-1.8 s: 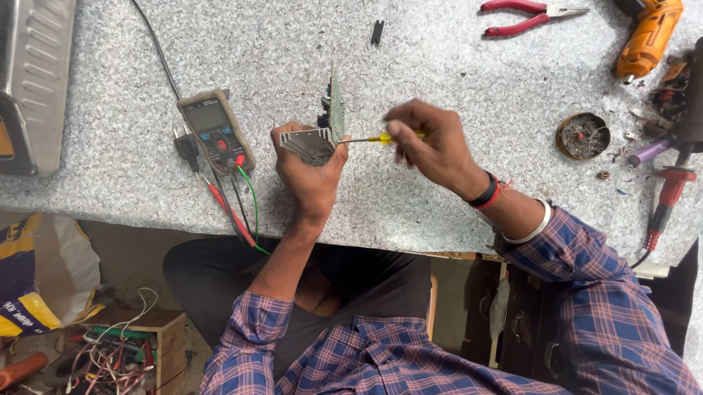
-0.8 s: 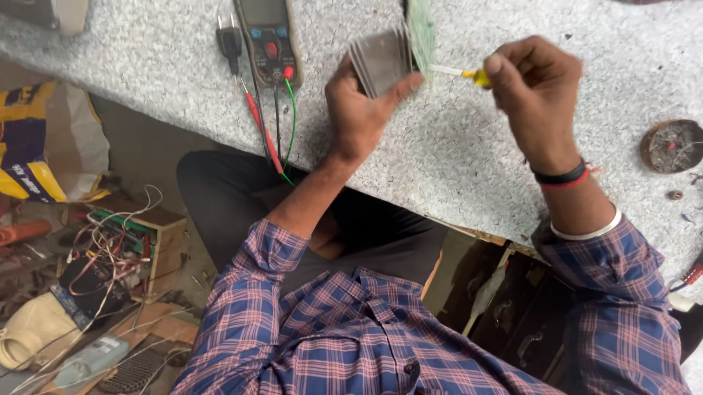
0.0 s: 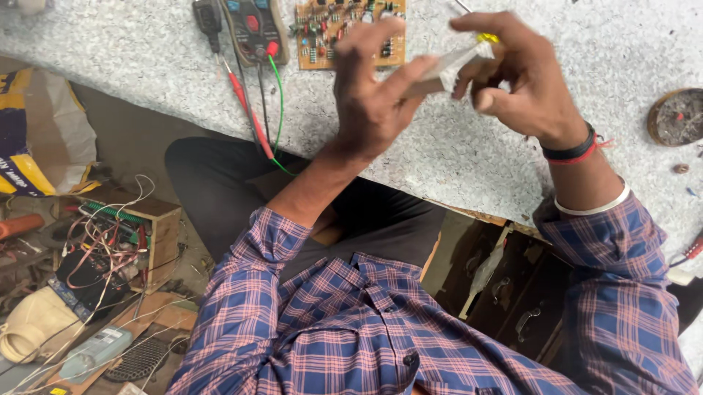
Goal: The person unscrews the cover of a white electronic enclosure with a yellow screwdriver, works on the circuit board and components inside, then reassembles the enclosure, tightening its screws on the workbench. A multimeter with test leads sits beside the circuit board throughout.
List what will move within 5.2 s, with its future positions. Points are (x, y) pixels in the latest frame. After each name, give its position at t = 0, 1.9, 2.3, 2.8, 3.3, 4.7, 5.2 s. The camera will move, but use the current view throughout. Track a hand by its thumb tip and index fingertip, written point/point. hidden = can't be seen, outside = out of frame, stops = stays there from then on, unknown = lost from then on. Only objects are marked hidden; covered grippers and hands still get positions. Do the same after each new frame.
yellow screwdriver: (483, 33) hidden (505, 78) (502, 111) (519, 44) (510, 55) (503, 57)
white finned metal enclosure (heat sink): (448, 69) (452, 77) (454, 89) (453, 85) (452, 45) (458, 53) (458, 53)
left hand: (433, 78)/(427, 54) (459, 96)/(444, 27) (457, 134)/(453, 30) (454, 133)/(459, 41) (443, 108)/(448, 30) (448, 117)/(442, 67) (450, 117)/(443, 65)
right hand: (479, 100)/(464, 36) (514, 49)/(512, 51) (495, 87)/(494, 81) (486, 115)/(474, 113) (506, 37)/(483, 26) (485, 57)/(476, 45) (485, 58)/(477, 50)

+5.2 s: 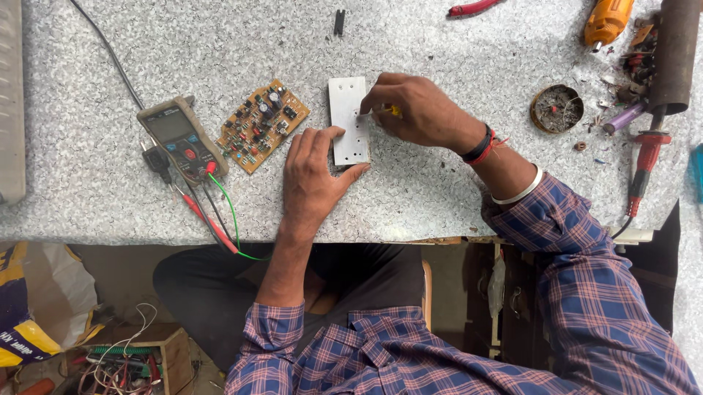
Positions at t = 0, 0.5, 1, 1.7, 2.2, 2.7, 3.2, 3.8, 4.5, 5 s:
yellow screwdriver: (389, 111) (386, 123) (388, 122) (387, 121) (388, 124) (386, 132) (383, 140) (388, 138) (385, 143) (386, 135)
white finned metal enclosure (heat sink): (349, 121) (348, 121) (346, 121) (345, 120) (342, 120) (340, 127) (336, 130) stops
left hand: (366, 169)/(340, 133) (366, 169)/(338, 135) (364, 170)/(336, 135) (362, 169)/(335, 135) (359, 168)/(332, 137) (360, 173)/(329, 137) (356, 173)/(325, 139) (356, 175)/(324, 141) (353, 173)/(322, 141) (354, 176)/(330, 128)
right hand: (375, 116)/(366, 113) (374, 129)/(364, 127) (373, 138)/(368, 134) (371, 141)/(369, 135) (374, 140)/(372, 133) (370, 143)/(372, 137) (372, 147)/(372, 140) (374, 153)/(372, 143) (373, 158)/(371, 149) (374, 151)/(372, 141)

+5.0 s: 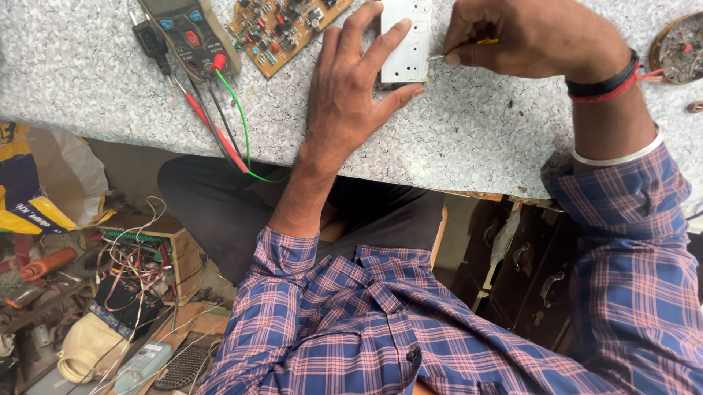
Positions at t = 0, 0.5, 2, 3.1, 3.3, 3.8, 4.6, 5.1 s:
yellow screwdriver: (475, 46) (480, 47) (467, 63) (468, 63) (469, 58) (477, 44) (469, 50) (455, 53)
right hand: (452, 65)/(453, 51) (453, 66)/(454, 57) (452, 73)/(452, 62) (447, 76)/(448, 65) (447, 76)/(447, 65) (447, 61)/(451, 49) (448, 57)/(453, 48) (432, 66)/(436, 53)

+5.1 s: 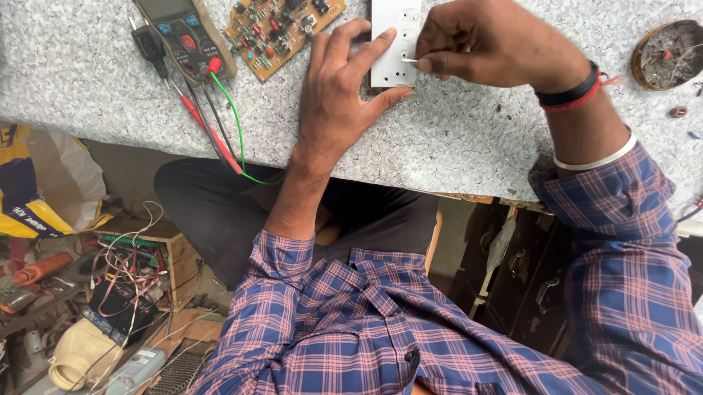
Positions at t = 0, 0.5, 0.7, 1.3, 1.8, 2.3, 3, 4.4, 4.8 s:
yellow screwdriver: (445, 57) (431, 62) (425, 70) (434, 68) (429, 73) (433, 70) (451, 36) (461, 64) (460, 57)
white finned metal enclosure (heat sink): (395, 35) (393, 36) (393, 37) (394, 17) (394, 17) (394, 17) (396, 24) (397, 47) (396, 45)
left hand: (410, 101)/(391, 34) (400, 82)/(374, 56) (405, 85)/(376, 64) (390, 83)/(391, 70) (390, 88)/(389, 76) (390, 86)/(388, 75) (402, 90)/(385, 43) (406, 97)/(395, 46) (406, 97)/(395, 46)
right hand: (424, 70)/(428, 58) (411, 70)/(410, 70) (409, 78)/(405, 72) (411, 85)/(409, 77) (410, 87)/(410, 78) (413, 85)/(413, 77) (427, 49)/(429, 39) (439, 81)/(438, 70) (437, 76)/(437, 67)

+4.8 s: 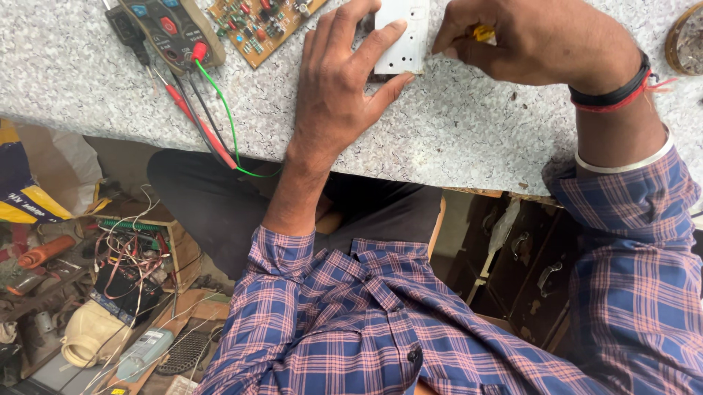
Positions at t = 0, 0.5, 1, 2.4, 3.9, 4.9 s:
yellow screwdriver: (472, 37) (474, 46) (468, 52) (462, 60) (441, 65) (431, 62)
white finned metal enclosure (heat sink): (401, 24) (401, 23) (402, 22) (408, 23) (396, 2) outside
right hand: (446, 58)/(446, 49) (448, 64)/(442, 53) (450, 66)/(446, 55) (448, 70)/(445, 63) (431, 67)/(432, 66) (426, 55)/(410, 52)

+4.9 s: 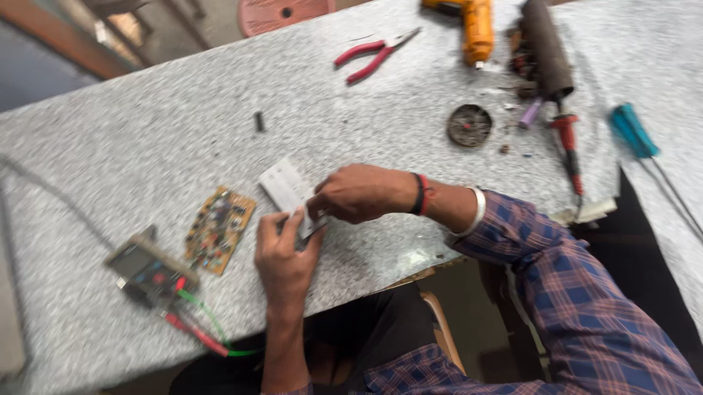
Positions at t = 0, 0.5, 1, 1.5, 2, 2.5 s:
yellow screwdriver: (334, 215) (333, 213) (335, 213) (329, 189) (328, 173) (328, 159)
left hand: (324, 231)/(301, 209) (324, 225)/(303, 207) (327, 229)/(304, 206) (329, 230)/(303, 207) (308, 232)/(305, 208) (308, 232)/(312, 218)
right hand: (327, 214)/(318, 217) (337, 219)/(326, 221) (336, 216)/(331, 217) (329, 201)/(315, 201) unknown

